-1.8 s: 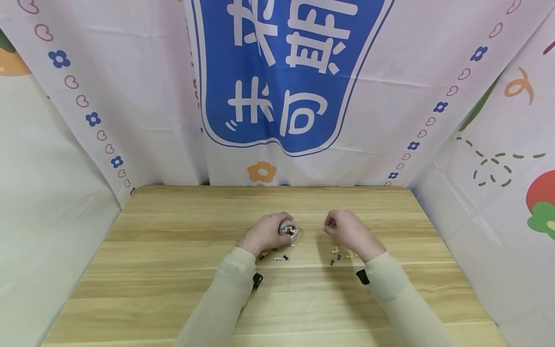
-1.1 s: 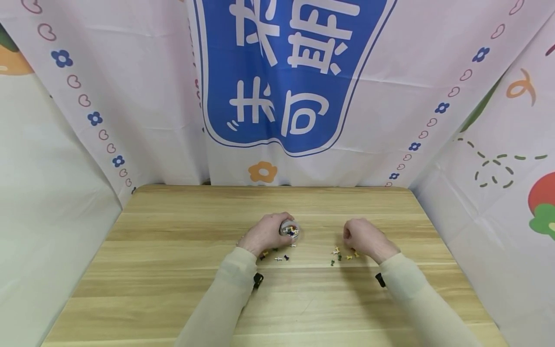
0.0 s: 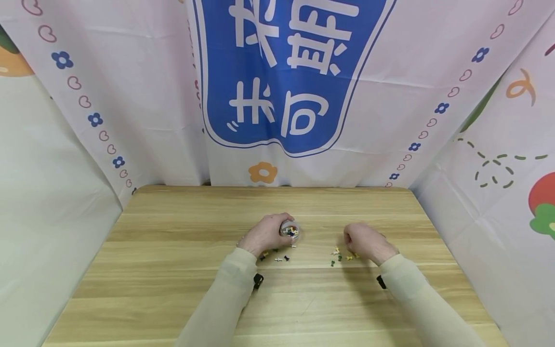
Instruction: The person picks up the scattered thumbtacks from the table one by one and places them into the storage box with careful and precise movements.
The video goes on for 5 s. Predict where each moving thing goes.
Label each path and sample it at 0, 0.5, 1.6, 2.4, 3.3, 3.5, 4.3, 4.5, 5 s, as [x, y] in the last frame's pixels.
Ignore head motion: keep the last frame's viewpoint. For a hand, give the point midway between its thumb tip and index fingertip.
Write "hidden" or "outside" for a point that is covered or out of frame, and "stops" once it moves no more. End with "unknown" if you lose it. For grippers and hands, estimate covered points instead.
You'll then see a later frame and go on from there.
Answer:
yellow thumbtack: [337, 250] [337, 250] [337, 250] [337, 250] [337, 250] [337, 250] [337, 250] [337, 249] [326, 241]
right hand: [343, 245] [328, 235] [297, 226] [288, 228] [318, 239] [323, 243] [329, 249] [330, 248] [323, 239]

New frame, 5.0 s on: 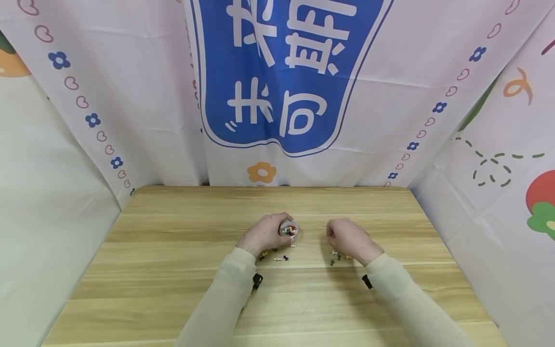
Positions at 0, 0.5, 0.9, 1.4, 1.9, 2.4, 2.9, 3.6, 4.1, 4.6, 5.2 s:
yellow thumbtack: [325, 241] [313, 233] [305, 227] [292, 227] hidden hidden hidden hidden hidden hidden hidden
white thumbtack: [334, 254] [334, 254] [334, 254] [334, 254] [334, 254] [334, 254] [334, 254] [334, 253] hidden hidden [310, 231]
right hand: [322, 239] [308, 229] [297, 226] [287, 227] [286, 226] [301, 231] [315, 240] [326, 251] [326, 252] [316, 244] [302, 231]

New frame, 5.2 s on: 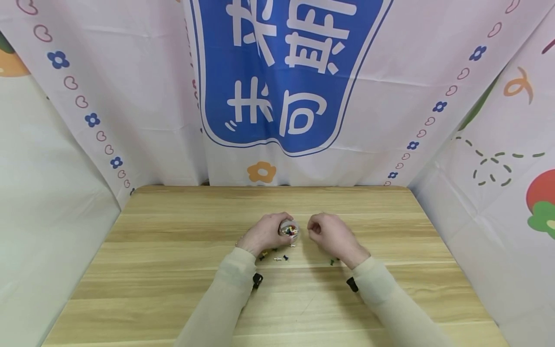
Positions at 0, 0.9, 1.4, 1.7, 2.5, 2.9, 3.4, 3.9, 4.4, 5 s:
white thumbtack: [310, 230] [293, 227] hidden hidden hidden hidden hidden hidden hidden hidden
green thumbtack: [338, 258] [338, 258] [338, 258] [338, 258] [338, 258] [338, 258] [339, 257] hidden hidden [311, 235]
right hand: [302, 231] [286, 228] [285, 227] [292, 230] [314, 242] [324, 246] [331, 257] [330, 258] [323, 247] [305, 238]

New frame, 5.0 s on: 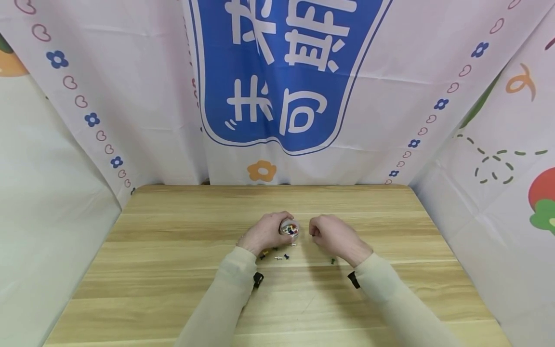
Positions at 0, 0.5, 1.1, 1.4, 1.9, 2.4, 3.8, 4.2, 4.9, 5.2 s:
green thumbtack: [311, 234] [301, 228] [292, 227] hidden hidden hidden hidden hidden hidden hidden
yellow thumbtack: hidden hidden hidden hidden hidden hidden [349, 255] [338, 248] [321, 237] [312, 230]
right hand: [306, 237] [294, 231] [285, 229] [290, 227] [306, 236] [318, 242] [341, 255] [339, 250] [317, 237] [304, 232]

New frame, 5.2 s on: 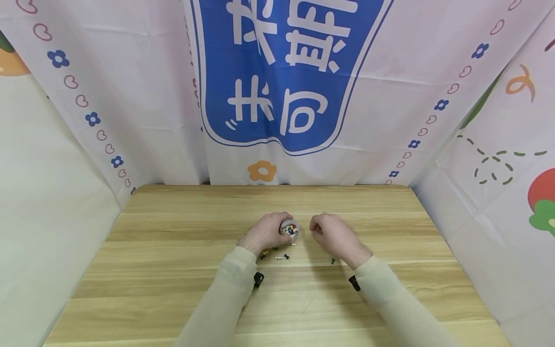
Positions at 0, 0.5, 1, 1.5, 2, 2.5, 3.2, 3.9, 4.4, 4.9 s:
yellow thumbtack: [312, 230] [299, 226] [292, 226] hidden hidden hidden hidden hidden hidden hidden
right hand: [304, 232] [291, 229] [285, 227] [290, 226] [307, 225] [322, 224] [338, 238] [346, 250] [348, 251] [340, 245]

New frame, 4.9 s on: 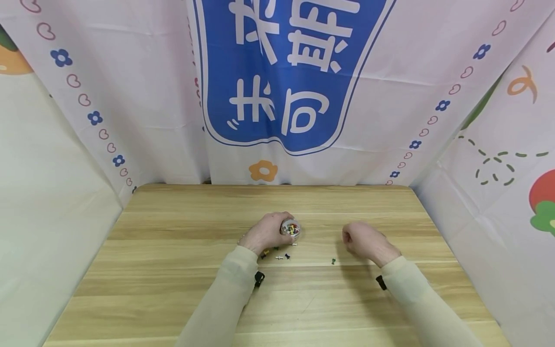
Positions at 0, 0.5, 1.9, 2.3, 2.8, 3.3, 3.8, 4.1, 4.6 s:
right hand: [341, 244] [323, 235] [287, 227] [288, 227] [303, 234] [317, 245] [325, 257] stops

